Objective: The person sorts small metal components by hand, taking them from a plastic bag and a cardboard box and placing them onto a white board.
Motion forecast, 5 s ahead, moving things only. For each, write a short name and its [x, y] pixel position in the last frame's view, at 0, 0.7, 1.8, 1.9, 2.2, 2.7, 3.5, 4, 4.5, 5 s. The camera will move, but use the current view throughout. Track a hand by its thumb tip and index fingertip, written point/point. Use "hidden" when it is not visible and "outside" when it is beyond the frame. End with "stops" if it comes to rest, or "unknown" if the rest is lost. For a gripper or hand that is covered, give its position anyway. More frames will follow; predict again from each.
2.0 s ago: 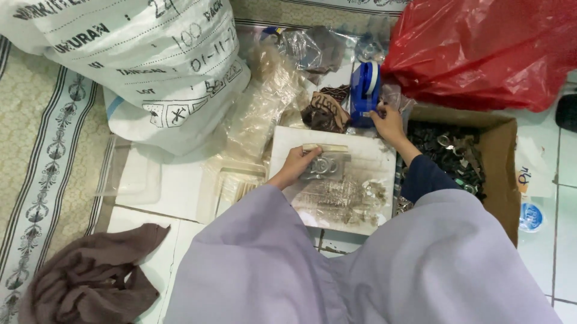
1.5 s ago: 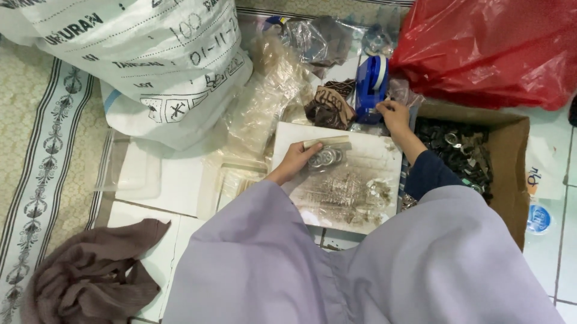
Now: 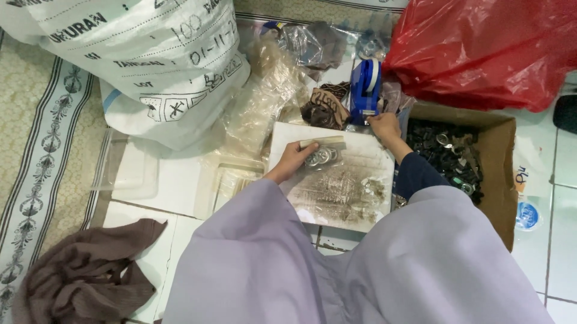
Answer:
small clear plastic packet of metal parts: [322, 153] [324, 158] [328, 173] [329, 174] [314, 186] [251, 196] [228, 204] [228, 201] [237, 192] [232, 201]
left hand: [321, 145]/[318, 143] [322, 146]/[322, 144] [333, 156]/[336, 162] [326, 157]/[330, 164] [316, 172]/[319, 175] [265, 184]/[263, 182] [240, 208]/[226, 200] [250, 214]/[228, 187] [262, 205]/[237, 179] [249, 173]/[238, 147]
right hand: [367, 118]/[370, 120] [370, 124]/[371, 119] [328, 162]/[336, 159] [333, 161]/[354, 151] [317, 180]/[316, 169] [261, 187]/[260, 180] [239, 190]/[237, 190] [252, 194]/[233, 176] [252, 186]/[236, 173] [258, 173]/[250, 154]

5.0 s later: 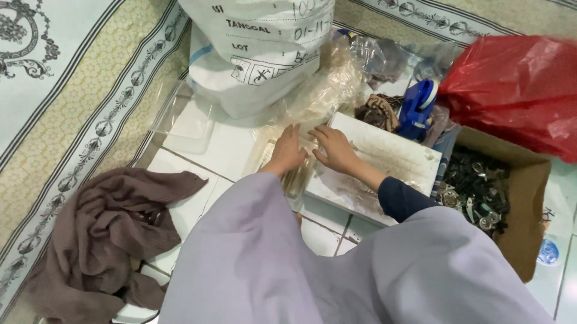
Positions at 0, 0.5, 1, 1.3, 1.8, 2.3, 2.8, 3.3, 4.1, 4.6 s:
left hand: [303, 150]/[298, 125] [352, 118]/[346, 102] [414, 162]/[420, 144] [438, 198]/[448, 183] [418, 236]/[430, 215] [415, 224]/[420, 218] [417, 240]/[425, 224] [443, 222]/[433, 215] [456, 221]/[448, 216] [453, 225]/[444, 219]
right hand: [314, 151]/[310, 132] [368, 151]/[371, 125] [420, 176]/[430, 150] [444, 210]/[457, 185] [440, 248]/[449, 220] [420, 249]/[431, 224] [433, 239]/[436, 229] [448, 223]/[448, 222] [453, 219]/[453, 216] [467, 218]/[468, 216]

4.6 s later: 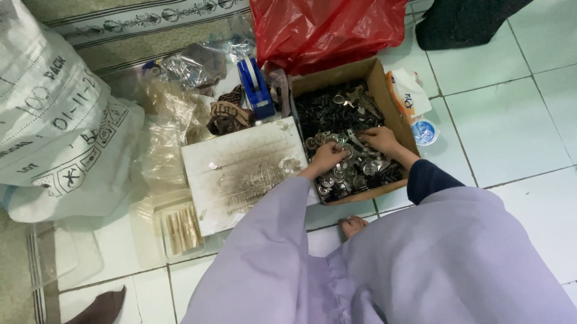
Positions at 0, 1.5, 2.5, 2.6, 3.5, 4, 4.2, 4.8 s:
round silver watch case: [347, 150] [257, 149] [260, 155] stops
round bronze-toned watch case: hidden hidden hidden hidden [332, 135] [255, 149] [243, 161] [246, 157]
left hand: [348, 153]/[343, 152] [260, 163]/[260, 153] [333, 169]/[328, 143] [331, 179]/[328, 153] [334, 134]/[334, 131] [258, 148]/[255, 149] [246, 160]/[242, 157] [261, 178]/[253, 155]
right hand: [359, 137]/[362, 134] [275, 157]/[260, 150] [347, 179]/[339, 154] [346, 182]/[338, 156] [333, 137]/[336, 139] [283, 148]/[280, 139] [270, 169]/[261, 153] [269, 170]/[262, 155]

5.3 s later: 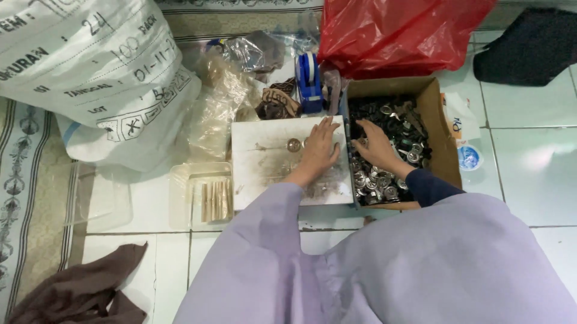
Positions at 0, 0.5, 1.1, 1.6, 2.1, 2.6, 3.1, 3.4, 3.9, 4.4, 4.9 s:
round silver watch case: hidden hidden hidden [381, 158] [382, 150] [339, 140] [285, 148] [281, 147] [283, 147] stops
left hand: [338, 144]/[339, 124] [365, 182]/[368, 166] [370, 172]/[369, 177] [380, 168]/[376, 146] [381, 153]/[381, 149] [332, 142]/[333, 139] [286, 157]/[287, 150] [295, 163]/[291, 149] [298, 155]/[293, 140] [375, 162]/[376, 141] [362, 188]/[365, 171]
right hand: [353, 140]/[356, 120] [379, 202]/[375, 181] [383, 192]/[382, 181] [379, 162]/[381, 160] [380, 157]/[381, 155] [347, 147]/[344, 137] [303, 172]/[301, 150] [302, 173]/[299, 149] [310, 169]/[303, 145] [385, 159]/[379, 136] [381, 194]/[375, 172]

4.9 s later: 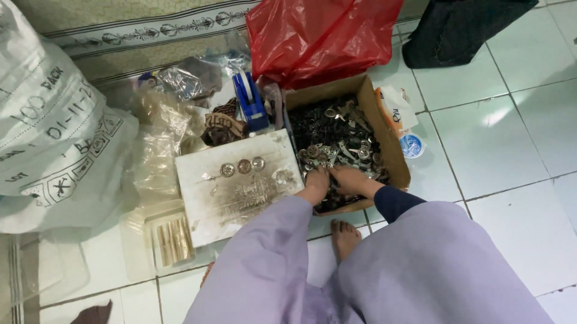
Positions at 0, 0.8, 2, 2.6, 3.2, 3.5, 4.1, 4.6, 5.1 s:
round silver watch case: hidden [330, 161] [314, 145] [261, 159] [266, 167] [269, 166] [266, 162] stops
left hand: [324, 187]/[323, 170] [326, 169]/[326, 165] [311, 142]/[309, 141] [258, 177]/[255, 159] [251, 170]/[246, 154] [261, 175]/[251, 155] [259, 176]/[249, 157] [293, 155]/[290, 134] [331, 177]/[332, 159]
right hand: [339, 190]/[329, 170] [330, 165]/[331, 165] [314, 142]/[314, 148] [267, 164]/[265, 160] [264, 166]/[257, 151] [268, 165]/[263, 151] [266, 168]/[261, 155] [305, 140]/[308, 128] [347, 184]/[336, 166]

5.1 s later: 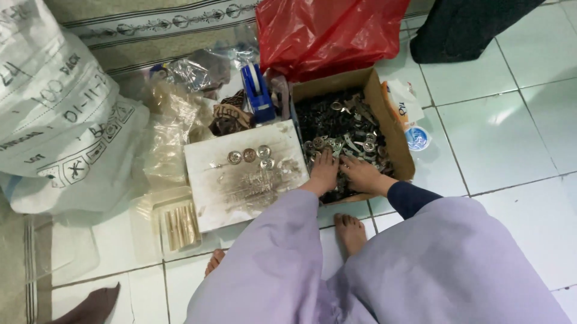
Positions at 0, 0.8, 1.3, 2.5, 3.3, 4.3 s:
round silver watch case: hidden [339, 157] [338, 148] [257, 169] [254, 165] [255, 171]
left hand: [335, 177]/[336, 159] [338, 158]/[333, 148] [333, 146]/[332, 144] [248, 172]/[249, 169] [252, 169]/[249, 154] [322, 143]/[321, 127]
right hand: [351, 184]/[340, 166] [342, 160]/[341, 160] [343, 150]/[342, 148] [266, 167]/[262, 156] [268, 165]/[263, 154] [322, 143]/[322, 132]

